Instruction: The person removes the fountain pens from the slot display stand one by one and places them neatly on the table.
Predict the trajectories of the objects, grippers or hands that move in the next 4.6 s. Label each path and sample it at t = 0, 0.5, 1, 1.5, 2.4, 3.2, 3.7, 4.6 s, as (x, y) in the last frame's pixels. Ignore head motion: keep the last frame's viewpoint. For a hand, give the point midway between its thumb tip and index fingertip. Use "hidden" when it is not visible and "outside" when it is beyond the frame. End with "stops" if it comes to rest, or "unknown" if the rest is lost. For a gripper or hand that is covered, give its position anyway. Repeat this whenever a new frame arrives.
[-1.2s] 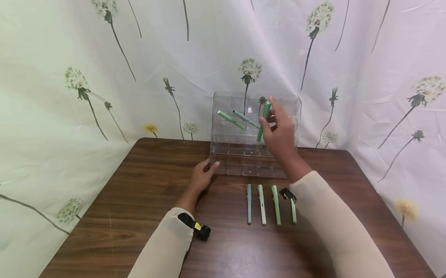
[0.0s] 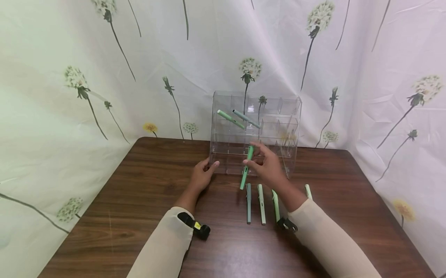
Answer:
bright green fountain pen: (247, 168) (244, 183) (241, 190) (240, 195) (241, 196) (239, 201) stops
right hand: (237, 152) (231, 169) (230, 177) (228, 182) (230, 183) (228, 188) (228, 188) (229, 180)

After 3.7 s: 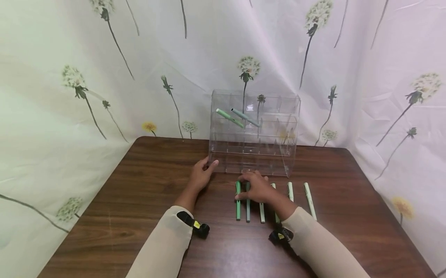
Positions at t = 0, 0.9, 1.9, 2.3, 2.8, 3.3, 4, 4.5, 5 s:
right hand: (227, 187) (228, 179) (231, 150) (234, 134) (239, 118) (237, 116) (234, 117) (232, 117) (234, 114)

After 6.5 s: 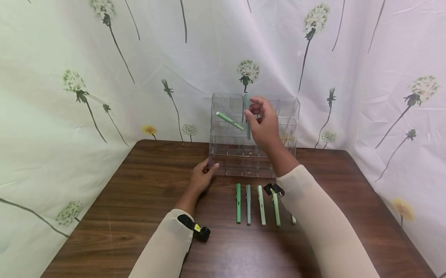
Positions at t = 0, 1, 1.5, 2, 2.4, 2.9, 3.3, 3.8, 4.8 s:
pale blue fountain pen: (247, 117) (233, 156) (227, 180) (226, 190) (224, 196) (224, 200) (222, 202) stops
right hand: (238, 105) (226, 140) (218, 164) (216, 175) (214, 181) (213, 185) stops

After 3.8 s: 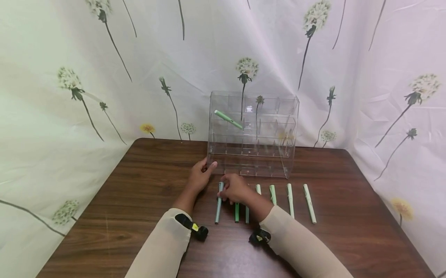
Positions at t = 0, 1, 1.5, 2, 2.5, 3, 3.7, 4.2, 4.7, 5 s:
right hand: (210, 187) (211, 185) (213, 177) (216, 162) (215, 151) (219, 141) (223, 117) (221, 116) (215, 117) (214, 118)

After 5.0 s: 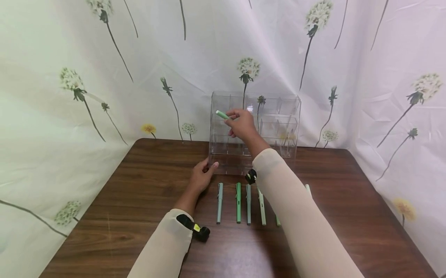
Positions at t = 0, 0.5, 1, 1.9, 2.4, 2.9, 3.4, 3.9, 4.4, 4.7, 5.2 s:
light green fountain pen: (229, 119) (229, 116) (235, 107) (242, 105) (251, 120) (263, 142) (270, 160) (290, 176) (306, 189) (313, 193) (323, 196)
right hand: (216, 118) (218, 116) (225, 108) (231, 104) (242, 117) (257, 134) (266, 142) (280, 158) (294, 171) (301, 175) (312, 180)

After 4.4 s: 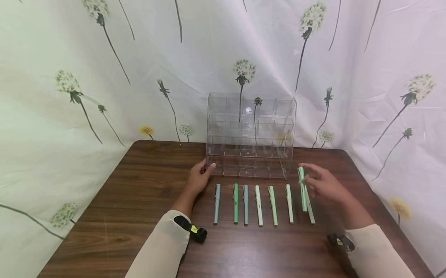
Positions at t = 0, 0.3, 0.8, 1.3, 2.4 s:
light green fountain pen: (302, 189) (310, 193) (320, 196) (322, 200) (319, 205)
right hand: (291, 171) (297, 175) (309, 180) (310, 184) (306, 192)

